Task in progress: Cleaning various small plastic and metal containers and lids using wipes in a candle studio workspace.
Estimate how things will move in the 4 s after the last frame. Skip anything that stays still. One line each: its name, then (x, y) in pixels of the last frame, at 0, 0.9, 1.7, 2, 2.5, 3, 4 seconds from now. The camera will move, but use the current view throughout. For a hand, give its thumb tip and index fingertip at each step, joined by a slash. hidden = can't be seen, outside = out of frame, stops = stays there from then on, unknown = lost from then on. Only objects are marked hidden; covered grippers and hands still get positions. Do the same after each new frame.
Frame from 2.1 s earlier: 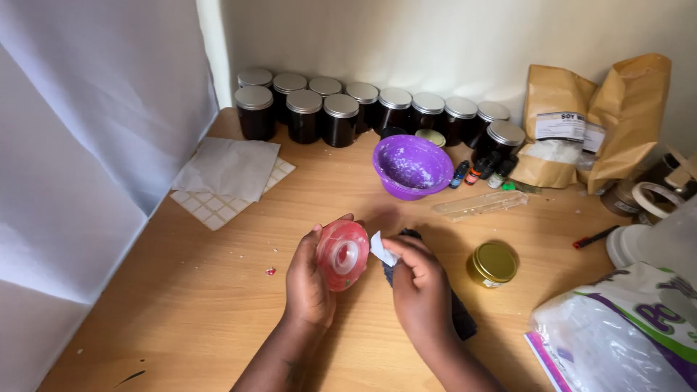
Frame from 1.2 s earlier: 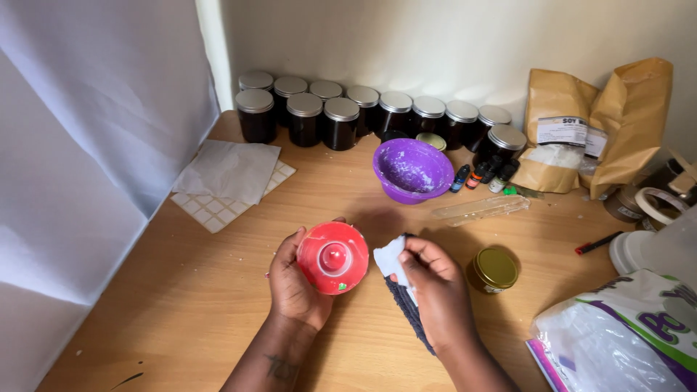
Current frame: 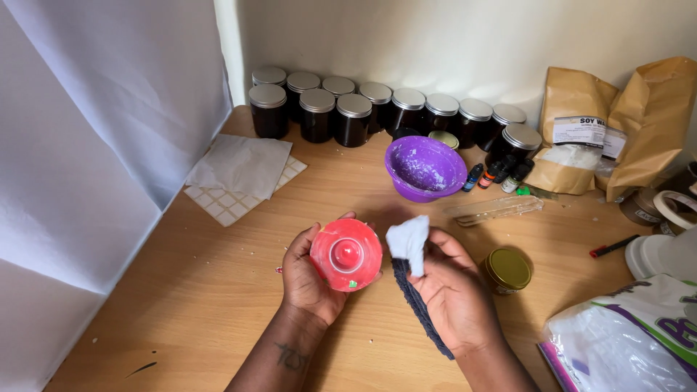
red tape roll: (346, 255) (359, 266) (364, 263) (372, 278) (255, 232) (245, 264) (573, 247)
small crumpled white wipe: (408, 242) (380, 243) (409, 236) (404, 231) (383, 306) (295, 272) (297, 264)
left hand: (319, 226)/(352, 216) (335, 236)/(373, 228) (342, 234)/(376, 225) (354, 242)/(364, 254) (208, 219)/(233, 209) (194, 256)/(212, 248) (366, 220)/(360, 208)
right hand: (419, 254)/(416, 231) (386, 264)/(397, 275) (409, 257)/(420, 255) (406, 256)/(414, 262) (400, 319)/(393, 305) (303, 274)/(292, 279) (567, 223)/(546, 215)

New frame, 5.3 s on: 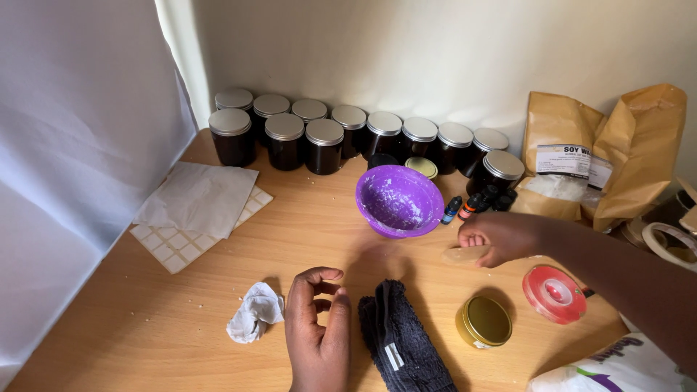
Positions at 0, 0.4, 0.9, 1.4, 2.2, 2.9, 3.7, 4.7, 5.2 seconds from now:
dark folded cloth: (403, 341) (403, 341) (403, 341) (403, 341) (403, 341) (396, 358) (408, 263) (314, 242) (344, 255)
purple plastic bowl: (400, 200) (400, 200) (400, 200) (398, 199) (302, 241) (274, 235) (230, 234) (135, 233) (128, 236)
gold candle tin: (481, 330) (481, 330) (481, 330) (481, 330) (479, 345) outside stops
gold tin lid: (488, 319) (488, 319) (488, 319) (488, 319) (486, 339) outside stops
flat wooden stick: (475, 253) (547, 223) (535, 239) (542, 240) stops
left hand: (338, 293)/(340, 278) (338, 295)/(341, 280) (339, 294)/(340, 279) (340, 289)/(341, 275) (273, 264)/(275, 228) (247, 260)/(239, 221) (202, 248)/(200, 222) (97, 252)/(105, 230) (99, 251)/(93, 235)
right hand: (480, 266)/(468, 250) (531, 231)/(519, 209) (525, 249)/(512, 233) (423, 207)/(424, 215) (490, 369)/(470, 329) (386, 334)/(361, 287) (398, 225)/(410, 233) (314, 240)/(302, 238) (345, 219)/(352, 229)

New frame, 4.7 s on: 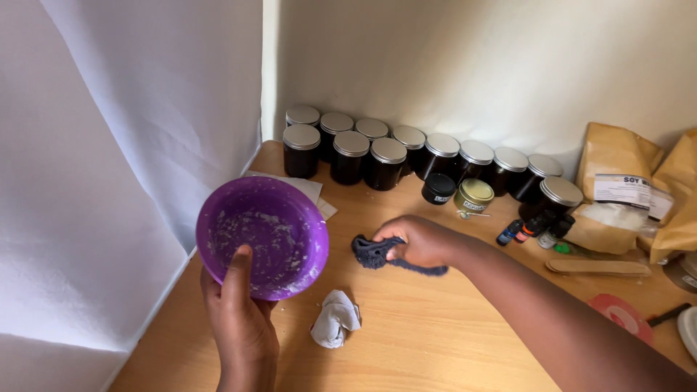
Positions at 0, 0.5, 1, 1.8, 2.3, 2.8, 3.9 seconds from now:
small crumpled white wipe: (335, 319) (335, 319) (335, 319) (335, 319) (336, 319) (171, 322) (321, 292)
dark folded cloth: (390, 255) (412, 270) (350, 218) (407, 353) (395, 349) (320, 341) (194, 353)
purple plastic bowl: (262, 237) (253, 240) (258, 238) (381, 216) stops
left hand: (244, 252)/(231, 233) (242, 252)/(218, 237) (243, 249)/(225, 232) (363, 204)/(346, 221) (345, 320)/(329, 319) (171, 341)/(176, 319) (321, 302)/(319, 279)
right hand: (387, 254)/(374, 250) (411, 235)/(417, 245) (361, 222)/(346, 212) (416, 369)/(403, 338) (389, 305)/(388, 301) (304, 335)/(280, 316) (340, 285)/(324, 286)

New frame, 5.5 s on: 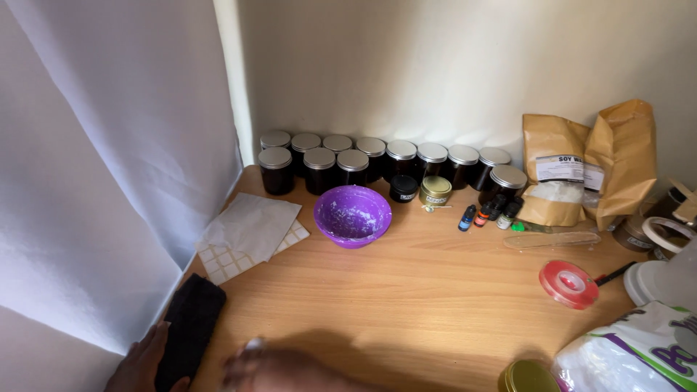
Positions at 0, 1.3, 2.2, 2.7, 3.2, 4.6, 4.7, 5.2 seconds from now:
small crumpled white wipe: (254, 344) (279, 249) stops
dark folded cloth: (188, 329) (193, 307) stops
purple plastic bowl: (353, 216) (353, 216) (353, 216) (352, 209) (289, 165) (344, 200) stops
white paper towel sheet: (254, 225) (258, 208) (393, 339) (415, 304) (398, 244) (385, 331) (383, 342) (328, 349)
left hand: (188, 380)/(162, 320) (281, 231)/(266, 220) (385, 297)/(396, 294) (332, 221)/(334, 220) (269, 188)/(265, 186) (310, 208)/(282, 225) (296, 222)/(275, 222) (293, 268)/(296, 256)
right hand: (251, 375)/(230, 376) (339, 312)/(333, 317) (415, 303)/(404, 291) (374, 283)/(419, 264) (380, 231)/(400, 218) unknown

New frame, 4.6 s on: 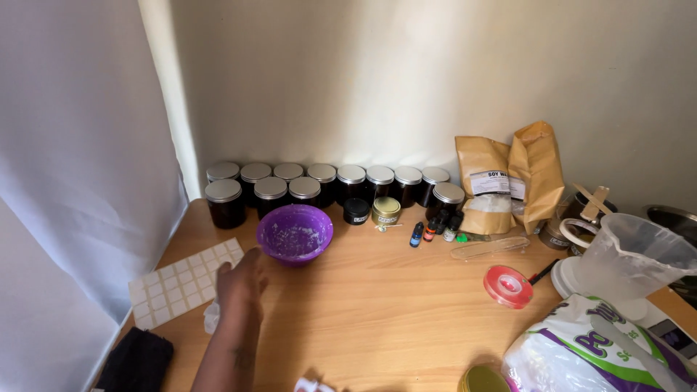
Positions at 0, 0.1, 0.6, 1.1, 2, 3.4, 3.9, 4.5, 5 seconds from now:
gold candle tin: (479, 385) (479, 385) (479, 385) (479, 385) (479, 385) (479, 385) (479, 385) (390, 316) (386, 314)
gold tin lid: (486, 380) (486, 380) (486, 380) (486, 380) (486, 380) (486, 380) (486, 380) (393, 307) (389, 311)
white paper towel sheet: (346, 363) (345, 376) outside (341, 372) (425, 327) (284, 377) (240, 300) (235, 313) (235, 313)
left hand: (259, 246)/(231, 265) (243, 263)/(222, 264) (242, 315)/(245, 301) (324, 329)/(361, 334) (295, 315)/(302, 303) outside/(285, 374) (256, 301)/(233, 280) (391, 309)/(390, 296) (366, 317)/(378, 314)

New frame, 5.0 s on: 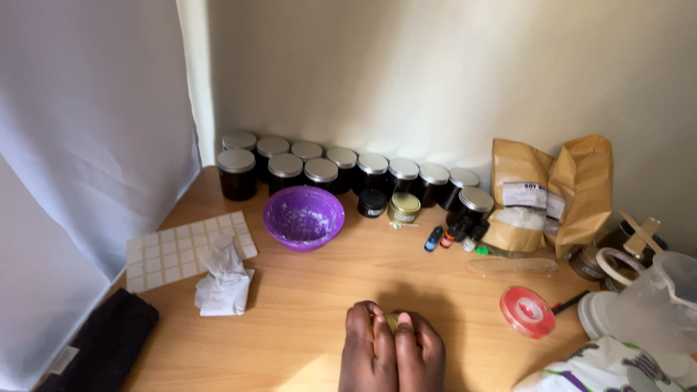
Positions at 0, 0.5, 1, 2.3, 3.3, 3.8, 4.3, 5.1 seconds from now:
gold candle tin: (391, 323) (381, 347) (382, 338) (362, 321) (378, 323) (348, 328) (344, 329) (361, 301)
gold tin lid: (395, 320) (392, 346) (391, 338) (448, 325) (466, 318) (418, 312) (412, 318) (400, 349)
left hand: (369, 323)/(382, 321) (380, 336)/(381, 346) (369, 313)/(373, 320) (334, 294)/(352, 300) (356, 296)/(374, 305) (308, 283)/(344, 298) (308, 281)/(341, 297) (362, 303)/(342, 289)
right hand: (404, 325)/(395, 323) (384, 343)/(378, 330) (401, 325)/(382, 309) (478, 310)/(429, 299) (511, 307)/(445, 290) (446, 309)/(420, 279) (438, 318)/(420, 290) (379, 331)/(383, 313)

